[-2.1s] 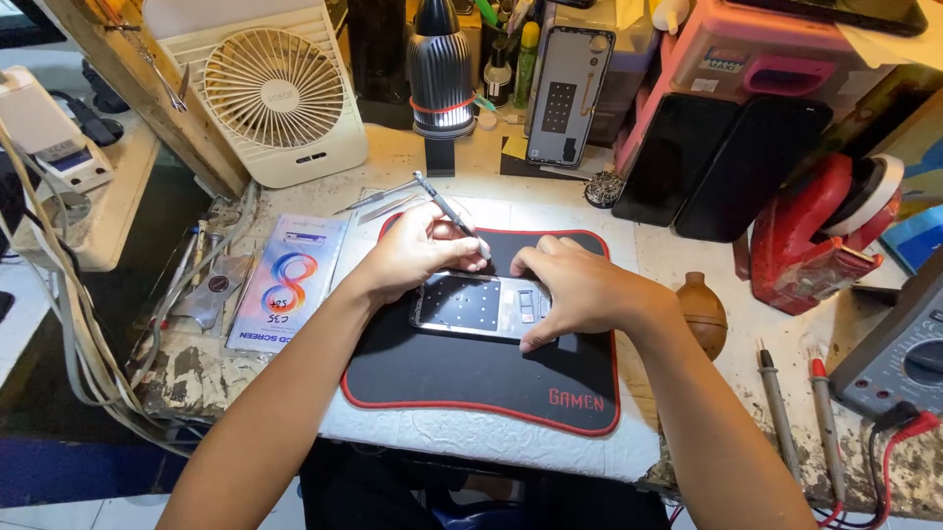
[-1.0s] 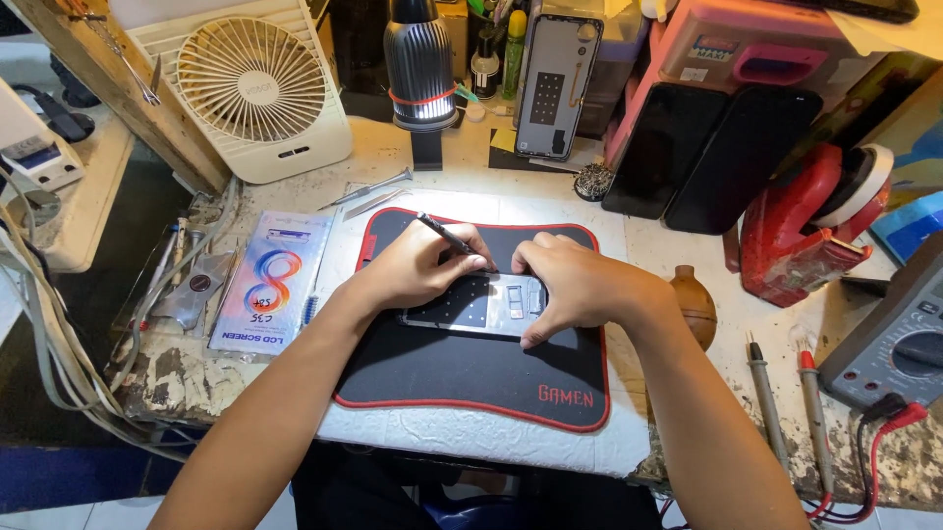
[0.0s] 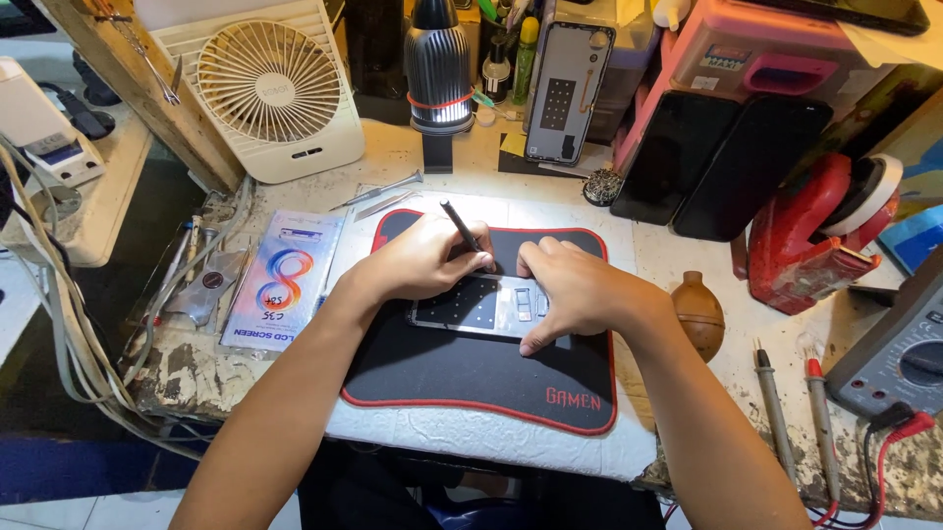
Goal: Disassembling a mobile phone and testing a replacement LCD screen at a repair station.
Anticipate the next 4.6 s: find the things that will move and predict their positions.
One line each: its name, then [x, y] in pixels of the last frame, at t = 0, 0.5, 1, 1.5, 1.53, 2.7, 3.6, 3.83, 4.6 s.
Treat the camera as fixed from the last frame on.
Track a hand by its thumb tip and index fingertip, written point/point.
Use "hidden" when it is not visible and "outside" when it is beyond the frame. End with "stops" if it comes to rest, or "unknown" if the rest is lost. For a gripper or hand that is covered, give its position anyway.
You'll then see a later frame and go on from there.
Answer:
pen-shaped metal craft knife: [464, 231] [448, 232] [436, 230] [438, 228] [439, 228] [412, 226] [396, 223] [397, 228] [395, 237]
left hand: [490, 257]/[482, 260] [474, 255]/[467, 262] [462, 253]/[455, 261] [469, 258]/[470, 266] [469, 258]/[469, 266] [439, 249]/[433, 262] [411, 248]/[415, 260] [410, 254]/[413, 265] [409, 256]/[412, 271]

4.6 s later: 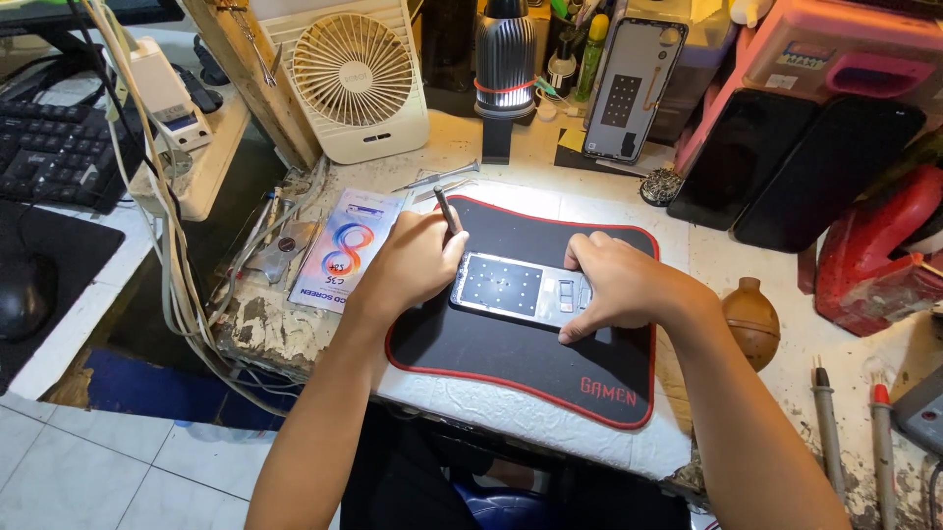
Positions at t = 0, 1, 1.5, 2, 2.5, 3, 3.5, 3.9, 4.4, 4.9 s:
pen-shaped metal craft knife: [448, 218] [447, 225] [451, 229] [439, 235] [435, 243] [433, 250] [427, 247] [428, 247] [427, 249] [393, 245]
left hand: [459, 236]/[461, 251] [462, 238]/[457, 251] [457, 241]/[456, 255] [456, 242]/[456, 251] [452, 248]/[454, 257] [454, 255]/[455, 260] [450, 251]/[453, 260] [450, 253]/[453, 259] [452, 254]/[453, 260] [427, 241]/[430, 253]
right hand: [562, 342]/[573, 274] [565, 344]/[575, 273] [563, 344]/[573, 276] [562, 344]/[570, 275] [561, 344]/[572, 273] [562, 344]/[571, 274] [562, 344]/[570, 274] [562, 343]/[571, 272] [562, 343]/[571, 273] [506, 324]/[519, 259]

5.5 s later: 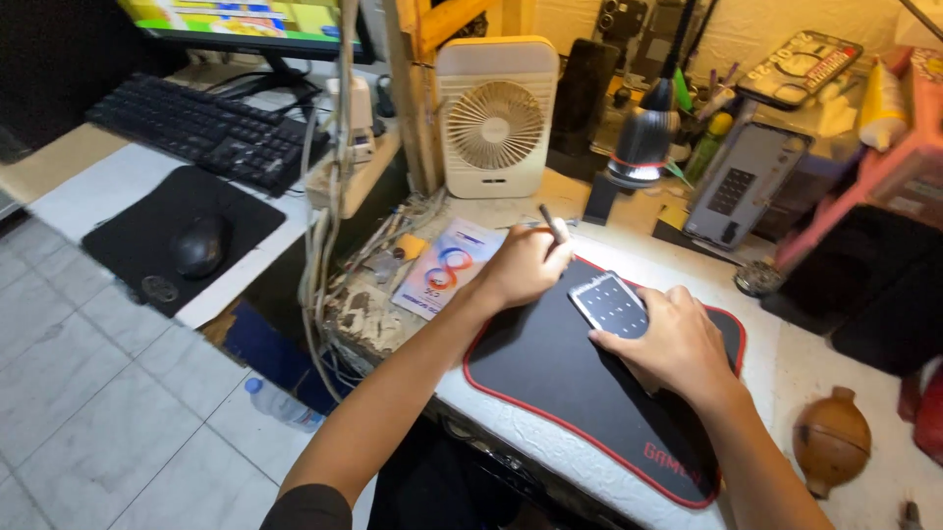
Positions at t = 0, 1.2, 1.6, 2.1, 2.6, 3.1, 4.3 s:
opened phone frame: [629, 328] [628, 327] [628, 327] [628, 328] [629, 331] [629, 328] [571, 341]
pen-shaped metal craft knife: [554, 228] [561, 249] [572, 255] [566, 257] [569, 259] [530, 248] [591, 245]
left hand: [572, 242]/[568, 252] [580, 262]/[582, 267] [583, 268]/[578, 278] [575, 273]/[566, 283] [573, 274]/[562, 286] [555, 270]/[558, 286] [610, 268]/[608, 274]
right hand: [592, 334]/[639, 294] [597, 332]/[640, 294] [598, 334]/[640, 297] [598, 334]/[640, 298] [596, 334]/[641, 301] [595, 330]/[649, 304] [583, 377]/[568, 345]

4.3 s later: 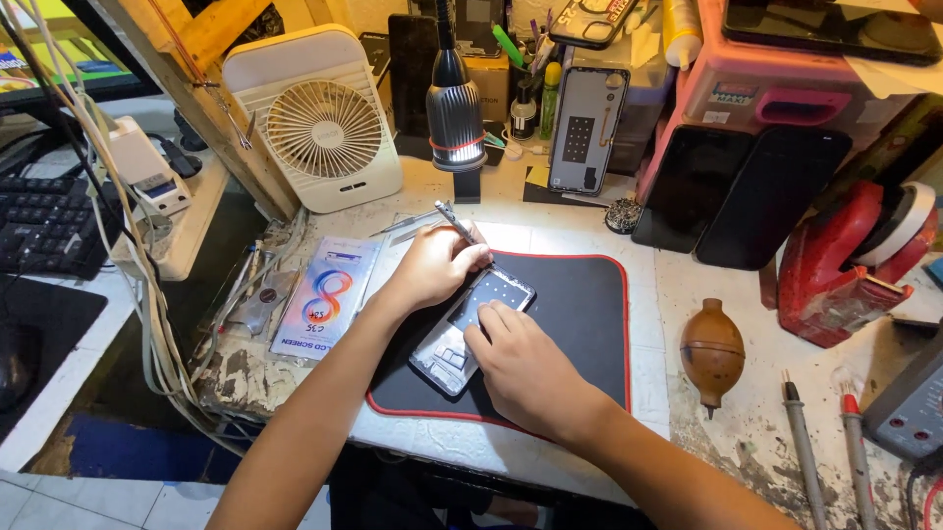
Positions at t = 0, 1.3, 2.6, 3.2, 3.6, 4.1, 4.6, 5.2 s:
pen-shaped metal craft knife: [461, 230] [476, 248] [426, 296] [395, 320] [386, 328] [381, 333] [384, 337] [380, 341]
left hand: [486, 247]/[486, 254] [487, 257]/[477, 267] [437, 308]/[436, 315] [413, 331]/[414, 334] [405, 343]/[407, 343] [400, 344]/[402, 351] [406, 351]/[404, 360] [409, 354]/[403, 370]

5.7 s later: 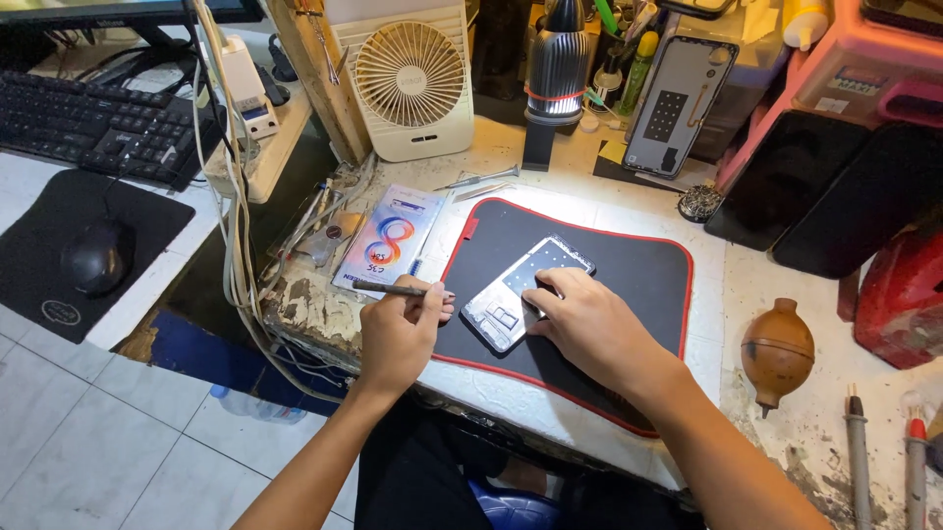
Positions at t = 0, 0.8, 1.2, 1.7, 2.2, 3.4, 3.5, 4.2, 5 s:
pen-shaped metal craft knife: [396, 290] hidden hidden [611, 214] [638, 10] hidden hidden hidden hidden
brown rubber air blower: [776, 352] [776, 352] [776, 352] [776, 352] [776, 352] [776, 352] [776, 352] [699, 276] [513, 236]
left hand: [439, 284]/[443, 297] [453, 230]/[465, 234] [481, 220]/[498, 214] [592, 228]/[623, 184] [527, 168]/[533, 154] [511, 168]/[518, 146] [506, 165]/[515, 151] [492, 158]/[495, 142] [493, 163]/[497, 149]
right hand: [534, 328]/[533, 303] [568, 303]/[553, 299] [569, 286]/[555, 280] [620, 210]/[612, 215] outside/[646, 5] outside outside [697, 257]/[724, 208] [533, 176]/[524, 222]

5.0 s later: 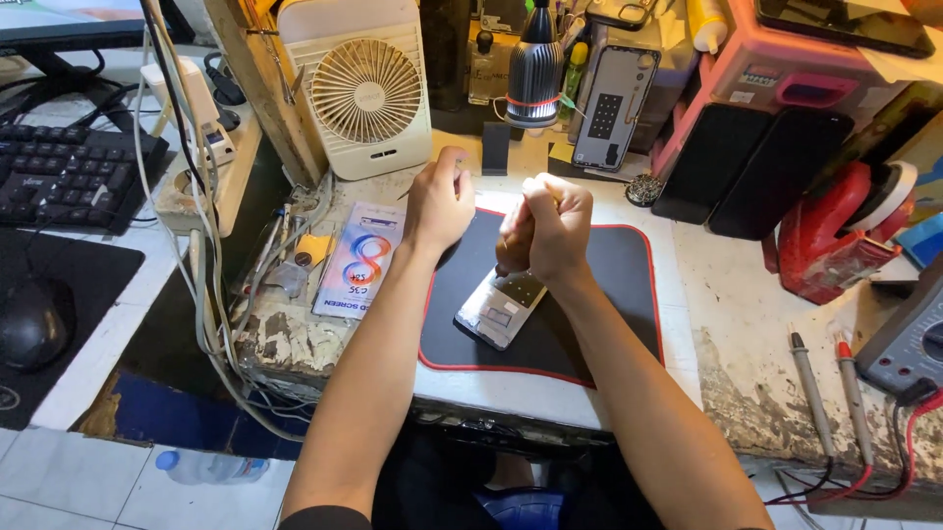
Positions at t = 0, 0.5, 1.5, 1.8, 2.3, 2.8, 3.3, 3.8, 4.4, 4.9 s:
brown rubber air blower: [517, 238] [496, 249] [562, 201] [546, 213] [539, 220] [492, 277] [562, 245] [575, 228] [583, 217] [581, 208]
left hand: [461, 173]/[464, 160] [460, 176]/[465, 163] [462, 179]/[468, 172] [465, 179]/[471, 173] stops
right hand: [520, 180]/[517, 225] [499, 203]/[488, 249] [574, 144]/[556, 190] [570, 145]/[560, 183] [571, 144]/[554, 186] [487, 201]/[478, 260] [560, 172]/[547, 239] [595, 165]/[572, 208] [607, 150]/[581, 197] [591, 143]/[579, 199]

